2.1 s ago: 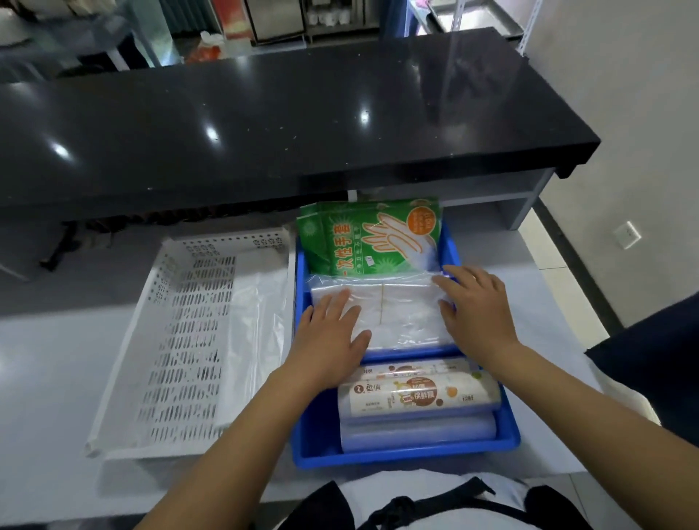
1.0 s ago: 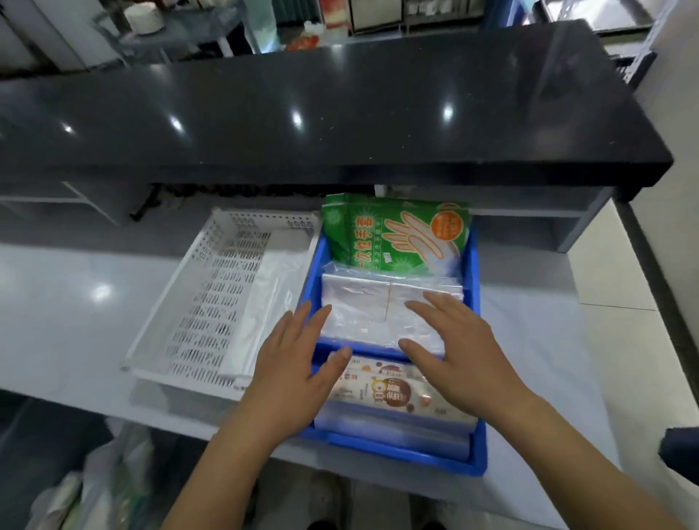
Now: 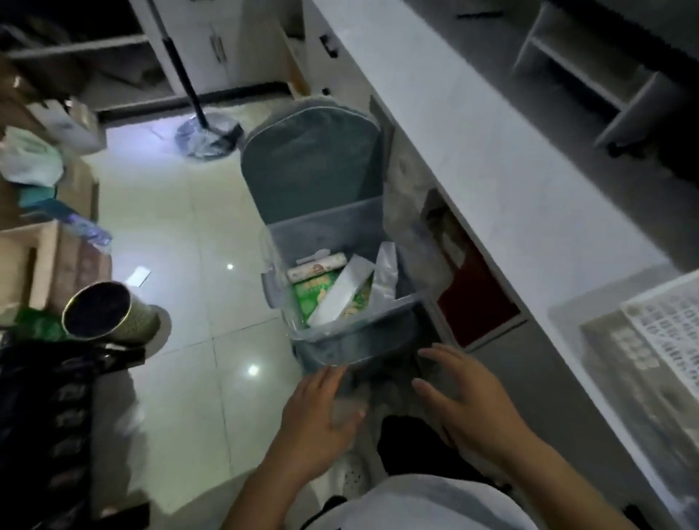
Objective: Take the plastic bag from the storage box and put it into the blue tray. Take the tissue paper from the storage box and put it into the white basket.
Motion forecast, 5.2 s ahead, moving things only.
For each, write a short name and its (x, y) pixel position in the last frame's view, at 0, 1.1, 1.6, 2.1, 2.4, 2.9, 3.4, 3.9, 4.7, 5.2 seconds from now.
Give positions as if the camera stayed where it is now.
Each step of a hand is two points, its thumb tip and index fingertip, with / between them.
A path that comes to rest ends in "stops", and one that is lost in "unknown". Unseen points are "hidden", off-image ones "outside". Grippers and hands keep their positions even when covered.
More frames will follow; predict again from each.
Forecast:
white rubber-banded bundle of folded sheets: (341, 291) (349, 282) (350, 290) (349, 296) (338, 290) (325, 268) (311, 238) (319, 221) (553, 274) (572, 278)
white rubber-banded bundle of folded sheets: (383, 278) (383, 278) (383, 278) (383, 278) (385, 278) (387, 297) (380, 272) (399, 274) outside (693, 316)
left hand: (364, 407)/(349, 359) (350, 299)/(338, 282) (352, 300)/(338, 273) (348, 288)/(346, 285) (334, 283)/(334, 276) (326, 275)/(326, 260) (312, 243)/(306, 231) (307, 210)/(313, 196) (558, 257)/(574, 233) (577, 270)/(591, 253)
right hand: (416, 382)/(420, 350) (371, 293)/(379, 294) (373, 295)/(380, 291) (377, 298)/(381, 292) (371, 280)/(379, 279) (386, 284)/(401, 289) (375, 265)/(377, 262) (389, 258)/(401, 251) outside outside

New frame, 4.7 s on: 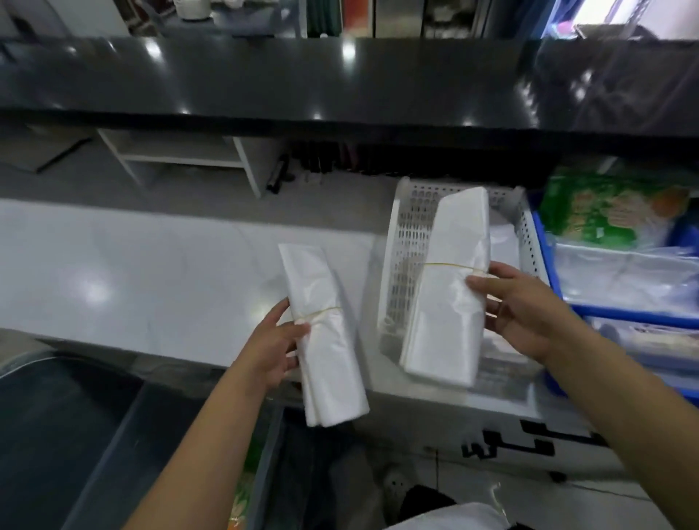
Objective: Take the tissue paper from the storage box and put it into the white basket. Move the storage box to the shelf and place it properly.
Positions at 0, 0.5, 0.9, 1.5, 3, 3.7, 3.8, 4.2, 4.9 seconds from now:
white rubber-banded bundle of folded sheets: (324, 333) (342, 316) (349, 315) (370, 235) (414, 258) (421, 264) (421, 264) hidden hidden
white rubber-banded bundle of folded sheets: (450, 286) (416, 265) (415, 263) (418, 213) hidden hidden hidden hidden hidden
clear plastic storage box: (191, 464) (191, 464) (191, 464) (191, 464) (191, 464) (191, 464) (191, 464) (191, 464) (196, 491)
left hand: (311, 329)/(302, 295) (333, 318)/(328, 292) (342, 316)/(339, 297) (357, 237)/(357, 207) (386, 291)/(386, 264) (302, 463)/(252, 436) (283, 500)/(233, 475) outside outside
right hand: (462, 283)/(458, 269) (431, 279)/(431, 257) (426, 280)/(426, 249) (395, 245)/(394, 221) (422, 270)/(423, 265) (316, 472)/(293, 407) (306, 492)/(281, 429) outside/(269, 492) outside/(307, 518)

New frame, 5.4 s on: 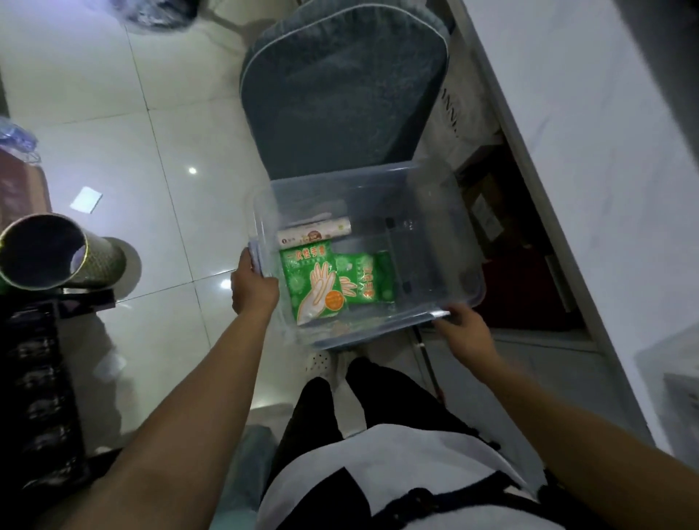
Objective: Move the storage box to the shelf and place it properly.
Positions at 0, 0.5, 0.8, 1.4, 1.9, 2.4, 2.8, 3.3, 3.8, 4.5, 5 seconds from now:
clear plastic storage box: (366, 254) (325, 273) (326, 272) (328, 272) (365, 328) (404, 465) outside outside outside outside outside
left hand: (270, 280)/(255, 247) (228, 315)/(207, 279) (226, 316)/(204, 280) (231, 291)/(221, 283) (264, 277)/(260, 289) (367, 348)/(355, 356) outside outside outside outside outside
right hand: (437, 322)/(439, 313) (419, 246)/(422, 254) (410, 245)/(419, 244) (424, 209)/(410, 229) (478, 310)/(470, 325) outside outside outside outside outside outside

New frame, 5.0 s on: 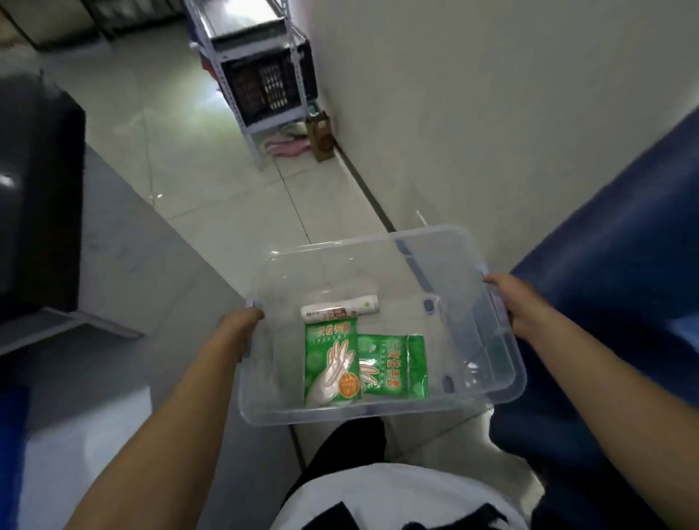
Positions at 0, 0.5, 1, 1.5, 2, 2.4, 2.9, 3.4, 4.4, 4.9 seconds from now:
clear plastic storage box: (377, 328) (325, 185) (258, 109) (144, 44) (81, 29) (56, 9) outside outside (163, 93) (167, 97)
left hand: (265, 313)/(256, 322) (239, 206)/(236, 216) (185, 134)/(185, 150) (84, 82)/(87, 93) (15, 47)/(19, 62) (4, 33)/(6, 45) outside outside (166, 72)/(168, 74) (170, 78)/(178, 85)
right hand: (481, 280)/(480, 291) (404, 141)/(402, 148) (305, 67)/(306, 77) (184, 6)/(191, 18) outside outside outside outside/(153, 1) (166, 97)/(163, 102) (184, 120)/(188, 126)

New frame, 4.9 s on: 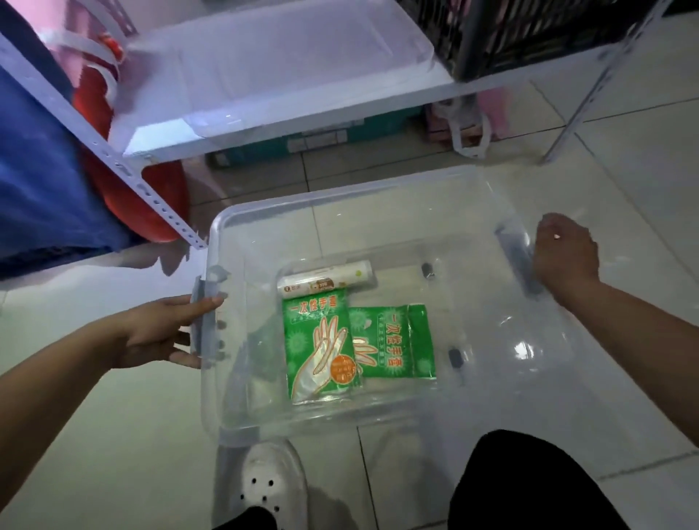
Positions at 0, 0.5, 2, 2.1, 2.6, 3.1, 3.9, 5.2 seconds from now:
clear plastic storage box: (371, 311) (363, 324) (363, 324) (363, 324) (363, 324) (363, 324) (336, 333) (276, 178)
clear plastic box lid: (300, 60) (300, 60) (307, 183) (332, 278) (362, 299) (358, 302) (338, 303) (284, 125)
left hand: (221, 305)/(227, 308) (242, 221)/(222, 168) outside (51, 142)/(58, 128) (218, 264)/(200, 236) (214, 272)/(192, 255) (189, 296)/(179, 282) outside/(37, 254)
right hand: (542, 229)/(537, 235) (449, 239)/(484, 194) (531, 103)/(550, 77) (526, 198)/(534, 182) (505, 249)/(512, 231) (492, 255)/(502, 240) (482, 249)/(492, 267) (563, 151)/(537, 117)

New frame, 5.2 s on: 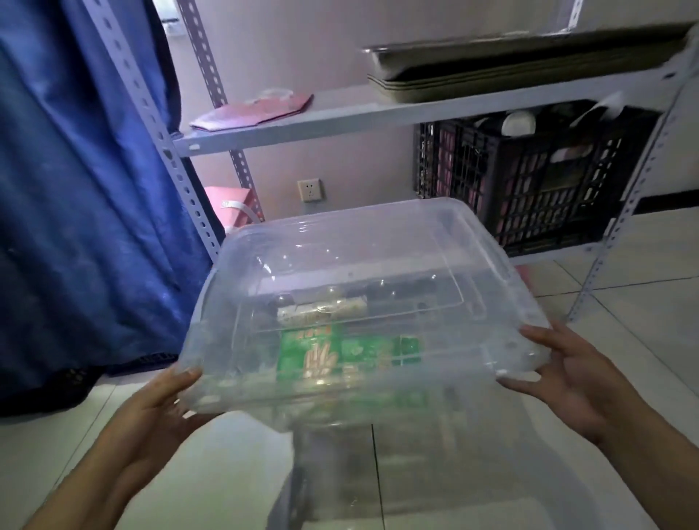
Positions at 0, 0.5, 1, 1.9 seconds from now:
clear plastic storage box: (360, 333) (341, 263) (346, 242) (341, 207)
clear plastic box lid: (358, 295) (341, 195) (348, 188) (347, 162)
left hand: (201, 370)/(219, 358) (205, 254)/(212, 252) (269, 246)/(245, 238) (286, 215)/(278, 174)
right hand: (517, 330)/(507, 306) (500, 203)/(491, 198) (403, 264)/(431, 203) (392, 209)/(405, 159)

